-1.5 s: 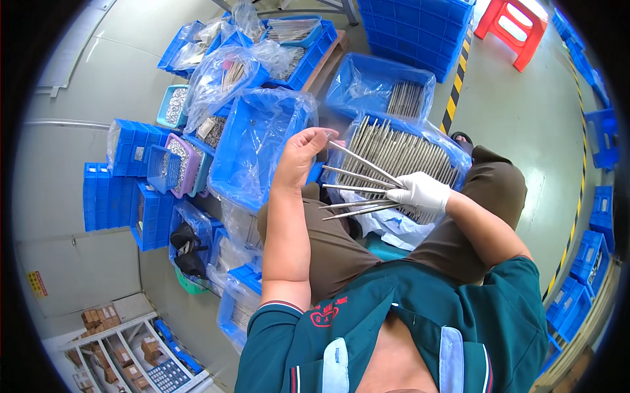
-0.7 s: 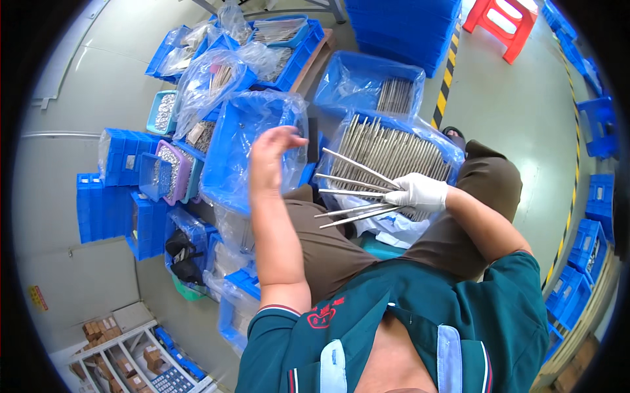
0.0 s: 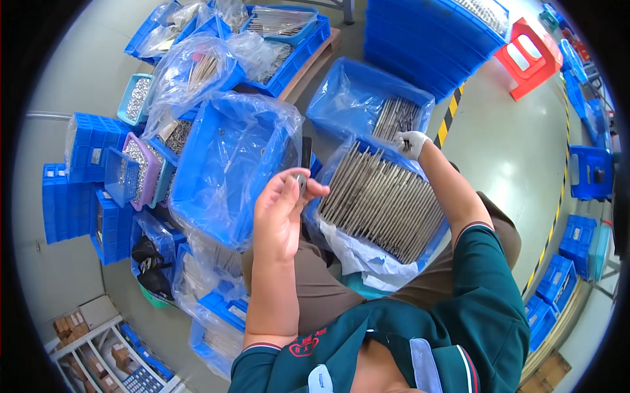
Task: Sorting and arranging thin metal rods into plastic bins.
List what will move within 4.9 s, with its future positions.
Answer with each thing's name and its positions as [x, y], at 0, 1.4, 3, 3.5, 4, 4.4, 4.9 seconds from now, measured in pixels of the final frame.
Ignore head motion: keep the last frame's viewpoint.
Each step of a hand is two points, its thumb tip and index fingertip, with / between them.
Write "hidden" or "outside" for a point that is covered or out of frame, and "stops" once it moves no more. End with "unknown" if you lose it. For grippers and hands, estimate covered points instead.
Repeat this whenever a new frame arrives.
bunch of thin metal rods: [399, 138] [380, 118] [381, 108] hidden hidden hidden hidden
right hand: [396, 133]/[397, 135] [371, 140]/[371, 139] [374, 135]/[372, 135] [387, 153]/[386, 153] [377, 151]/[374, 149] [375, 145]/[376, 146] [382, 148]/[382, 150]

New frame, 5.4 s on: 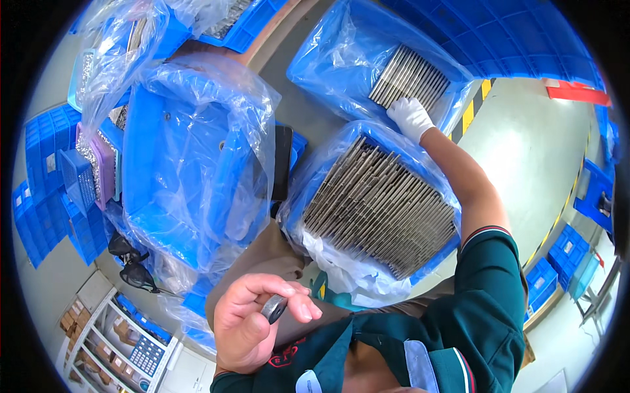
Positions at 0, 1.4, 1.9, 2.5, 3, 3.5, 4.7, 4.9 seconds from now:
small metal ring gauge: [274, 308] [260, 329] [252, 334] [239, 312] hidden hidden hidden hidden
bunch of thin metal rods: hidden hidden hidden hidden hidden [355, 182] [381, 193] [401, 227]
left hand: [252, 321]/[286, 289] [241, 346]/[277, 303] [228, 347]/[263, 299] [221, 319]/[245, 297] [225, 320]/[251, 303] [238, 315]/[262, 301] [242, 288]/[267, 271] [255, 235]/[280, 227]
right hand: [399, 116]/[398, 116] [407, 129]/[414, 129] [426, 108]/[420, 103] [350, 189]/[347, 182] [355, 179]/[359, 176] [378, 186]/[380, 184] [399, 217]/[409, 208] [391, 257]/[399, 255]

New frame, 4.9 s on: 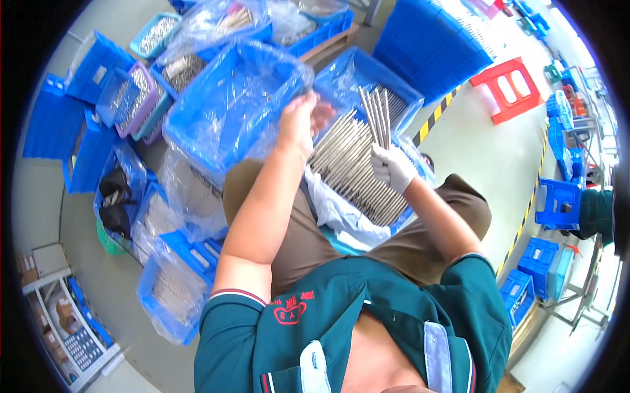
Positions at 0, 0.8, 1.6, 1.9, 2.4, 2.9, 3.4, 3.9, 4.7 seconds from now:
bunch of thin metal rods: [378, 122] [400, 114] [360, 186] [371, 162] [370, 159] [405, 155] [429, 152] [410, 147] [390, 139]
left hand: [310, 93]/[320, 98] [356, 114]/[376, 122] [376, 143]/[366, 145] [327, 107]/[333, 108] [355, 131]/[343, 146] [325, 135]/[314, 150] [383, 207]/[378, 216] [364, 194]/[358, 202] [337, 98]/[346, 109]
right hand: [374, 147]/[379, 152] [392, 101]/[399, 94] [370, 215]/[362, 226] [380, 193]/[368, 208] [368, 188]/[368, 194] [394, 182]/[395, 191] [412, 167]/[403, 168] [388, 179]/[388, 180] [393, 171]/[395, 174]

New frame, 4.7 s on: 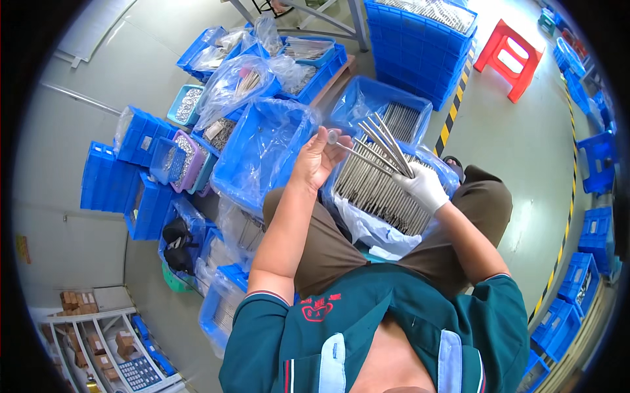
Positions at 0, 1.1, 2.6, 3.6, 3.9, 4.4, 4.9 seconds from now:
small metal ring gauge: [333, 137] [339, 129] hidden hidden [264, 118] [342, 126] [340, 135]
bunch of thin metal rods: [386, 147] [383, 131] [384, 138] [394, 143] [390, 150] [379, 134] [381, 132]
thin metal rod: [364, 159] [365, 145] [368, 150] [250, 86] hidden hidden hidden
left hand: [322, 128]/[336, 134] [341, 127]/[346, 123] [359, 142]/[360, 146] [244, 89]/[246, 89] [257, 101]/[262, 108] [333, 118]/[346, 119] [340, 127]/[346, 132]
right hand: [395, 176]/[401, 178] [392, 161]/[396, 165] [389, 166]/[392, 169] [396, 166]/[402, 168] [397, 170]/[402, 176] [389, 156]/[394, 163] [397, 152]/[404, 150]

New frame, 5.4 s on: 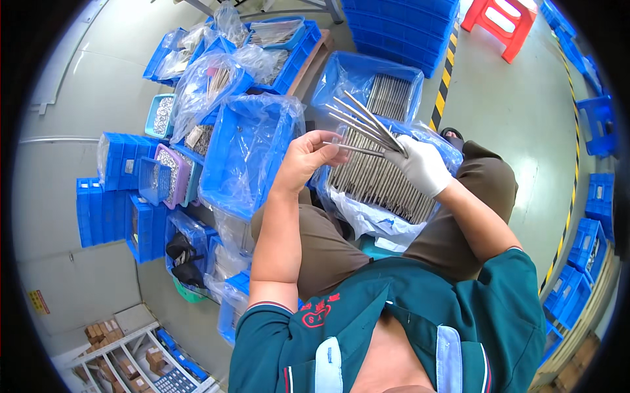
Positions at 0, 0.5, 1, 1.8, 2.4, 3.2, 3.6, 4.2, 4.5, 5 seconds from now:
small metal ring gauge: [321, 143] [319, 134] [320, 141] [320, 151] [321, 156] [270, 150] hidden hidden hidden hidden
bunch of thin metal rods: [368, 128] [367, 146] [366, 150] [362, 155] [358, 158] [369, 159] [360, 160] [373, 146] [374, 144] [361, 140]
thin metal rod: hidden [354, 151] [354, 157] [352, 165] [349, 170] [359, 171] [354, 175] [203, 100] [217, 87] hidden
left hand: [331, 144]/[336, 137] [317, 133]/[328, 131] [316, 140]/[325, 134] [320, 154]/[328, 145] [321, 164]/[330, 147] [272, 151]/[287, 149] [337, 170]/[340, 176] [205, 116]/[213, 120] [219, 97]/[224, 101] [262, 117]/[262, 112]
right hand: [390, 156]/[395, 148] [388, 168]/[390, 173] [388, 172]/[390, 177] [383, 179]/[382, 183] [376, 184]/[385, 194] [386, 188]/[390, 191] [379, 184]/[384, 192] [386, 164]/[393, 175] [386, 162]/[391, 174] [380, 158]/[390, 171]

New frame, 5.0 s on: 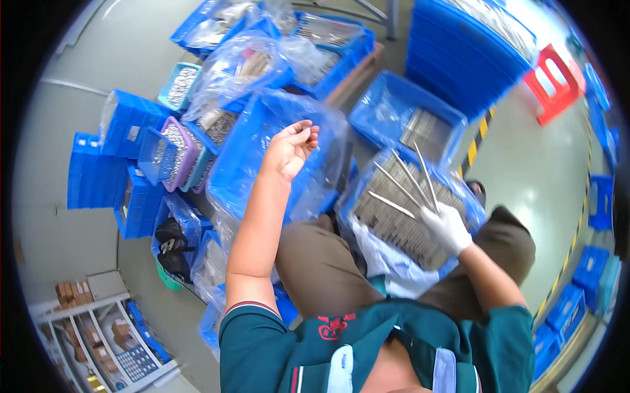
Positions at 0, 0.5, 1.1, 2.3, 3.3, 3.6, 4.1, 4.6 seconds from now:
small metal ring gauge: hidden [381, 182] [384, 192] [368, 171] [366, 159] [362, 165] [348, 161] [347, 164]
bunch of thin metal rods: [408, 186] [421, 202] [416, 206] [399, 230] [439, 173] [424, 154] [442, 142] [438, 146]
left hand: [307, 129]/[308, 123] [381, 176]/[387, 174] [381, 189]/[383, 178] [366, 171]/[370, 167] [360, 156]/[368, 158] [358, 158]/[367, 158] [343, 153]/[348, 159] [344, 157]/[349, 159]
right hand: [423, 212]/[426, 224] [436, 227]/[438, 227] [430, 230]/[428, 227] [418, 248]/[419, 247] [437, 188]/[433, 192] [430, 150]/[428, 152] [435, 142]/[433, 144] [441, 140]/[444, 142]

